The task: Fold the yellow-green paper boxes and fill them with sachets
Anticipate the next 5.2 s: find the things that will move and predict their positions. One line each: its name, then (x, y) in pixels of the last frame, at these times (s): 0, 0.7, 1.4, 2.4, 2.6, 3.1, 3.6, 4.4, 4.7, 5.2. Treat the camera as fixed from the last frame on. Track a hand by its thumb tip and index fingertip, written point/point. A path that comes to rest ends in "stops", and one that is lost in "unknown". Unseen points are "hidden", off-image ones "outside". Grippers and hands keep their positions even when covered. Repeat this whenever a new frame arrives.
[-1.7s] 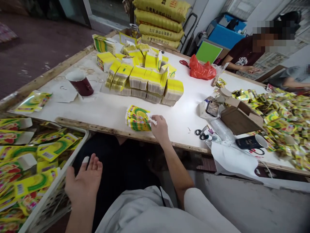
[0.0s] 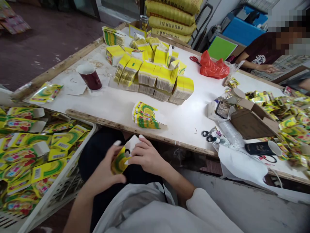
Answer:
yellow-green paper box: (124, 157) (130, 159) (126, 159) (33, 155) (19, 179) stops
yellow-green paper box: (146, 109) (146, 109) (146, 109) (146, 109) (146, 109) (147, 111) (114, 154) (107, 161) (107, 162) (125, 158)
left hand: (123, 168)/(119, 146) (133, 166)/(129, 151) (130, 165)/(125, 151) (93, 150)/(83, 144) (103, 152)/(94, 146) (108, 153)/(100, 147) (107, 161)/(118, 140) unknown
right hand: (135, 156)/(129, 162) (126, 165)/(122, 147) (135, 161)/(127, 157) (154, 117)/(154, 114) (154, 117)/(155, 114) (150, 118)/(155, 114) (134, 152)/(138, 148) (118, 179)/(126, 163) (116, 179)/(123, 160) (138, 152)/(139, 157)

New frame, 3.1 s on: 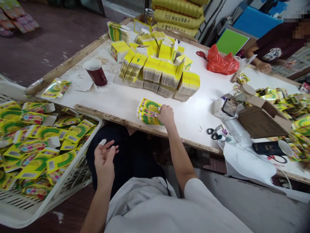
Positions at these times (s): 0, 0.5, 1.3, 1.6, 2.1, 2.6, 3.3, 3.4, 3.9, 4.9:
yellow-green paper box: (152, 107) (120, 146) (114, 153) (113, 154) (130, 151) (134, 149) (129, 149) (127, 151) (109, 144) hidden
yellow-green paper box: hidden (150, 110) (150, 110) (150, 110) (150, 110) (150, 110) (150, 110) (150, 110) (150, 110) (113, 145)
left hand: (114, 147)/(106, 141) (113, 153)/(123, 134) unknown
right hand: (154, 114)/(159, 110) (139, 147)/(142, 143) (123, 170)/(131, 156) (121, 170)/(127, 154) (143, 147)/(143, 151) (137, 147)/(134, 138) (140, 147)/(134, 136) (139, 150)/(132, 146) (139, 147)/(141, 128) (131, 151)/(133, 144)

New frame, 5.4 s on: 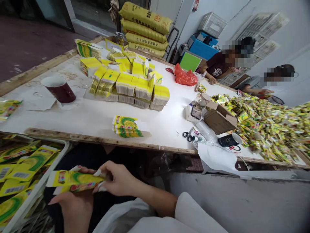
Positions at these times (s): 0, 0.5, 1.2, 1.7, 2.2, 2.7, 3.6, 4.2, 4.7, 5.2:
yellow-green paper box: (75, 180) (102, 178) (107, 176) (106, 177) (24, 180) hidden hidden hidden hidden hidden
yellow-green paper box: (126, 122) (126, 122) (126, 122) (126, 122) (126, 122) (130, 123) (94, 181) (97, 183) (93, 178) (82, 189)
left hand: (59, 186)/(81, 173) (101, 185)/(94, 158) (114, 181)/(108, 170) (111, 185)/(105, 171) (10, 204)/(49, 173) (87, 173)/(96, 167) (84, 189)/(100, 168) (88, 192)/(102, 169) (79, 186)/(94, 164) (54, 197)/(86, 177)
right hand: (96, 192)/(97, 176) (117, 170)/(114, 175) (103, 190)/(99, 162) (116, 177)/(107, 176) (127, 140)/(127, 133) (134, 129)/(139, 126) (107, 182)/(116, 178) (109, 181)/(116, 180) (106, 181)/(113, 176) (96, 203)/(104, 186)

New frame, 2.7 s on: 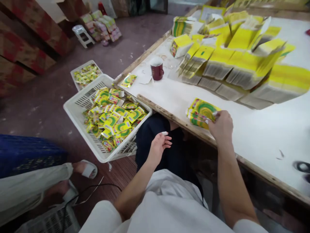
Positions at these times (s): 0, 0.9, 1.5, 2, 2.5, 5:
yellow-green paper box: (205, 109) (169, 144) (170, 147) (168, 141) (162, 144) (197, 157)
left hand: (164, 135)/(167, 134) (164, 145)/(172, 137) (165, 149)/(173, 138) (161, 141)/(169, 132) (151, 139)/(163, 138) unknown
right hand: (207, 118)/(216, 115) (174, 150)/(181, 152) (176, 150)/(182, 154) (174, 149)/(179, 149) (166, 159)/(172, 151) (196, 155)/(195, 152)

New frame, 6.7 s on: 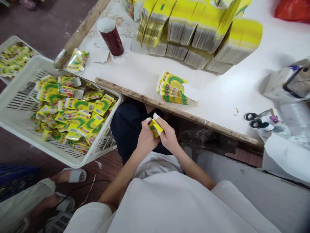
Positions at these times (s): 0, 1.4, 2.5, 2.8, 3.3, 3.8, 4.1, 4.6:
yellow-green paper box: (175, 82) (174, 84) (136, 125) (141, 126) (140, 125) (155, 129) stops
left hand: (158, 136)/(152, 120) (127, 120)/(112, 113) (120, 129)/(138, 117) (131, 132)/(144, 116) (133, 127)/(138, 121) (147, 147)/(145, 116) (162, 142)/(154, 122) (160, 141)/(157, 125)
right hand: (160, 128)/(154, 117) (177, 91)/(183, 88) (145, 139)/(150, 136) (148, 136)/(154, 133) (145, 137)/(149, 128) (165, 129)/(158, 133) (160, 128)/(166, 111) (154, 136)/(151, 120)

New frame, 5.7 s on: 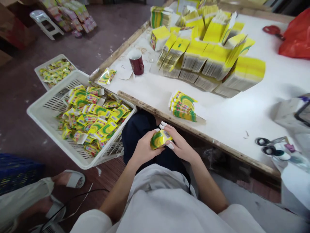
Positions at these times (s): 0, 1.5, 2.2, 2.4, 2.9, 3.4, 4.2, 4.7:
yellow-green paper box: (160, 138) (102, 131) stops
yellow-green paper box: (184, 99) (185, 101) (140, 132) (136, 133) (162, 131) (165, 133) (161, 138) (160, 140)
left hand: (163, 148)/(159, 131) (138, 126)/(125, 118) (134, 132)/(151, 124) (132, 129)/(146, 132) (144, 131)/(157, 124) (170, 146)/(164, 127) (162, 146)/(161, 132) (165, 149)/(163, 132)
right hand: (164, 142)/(160, 128) (187, 110)/(190, 107) (151, 143)/(155, 140) (148, 148)/(151, 140) (182, 129)/(176, 131) (172, 130)/(176, 116) (169, 138)/(161, 130) (168, 142)/(165, 134)

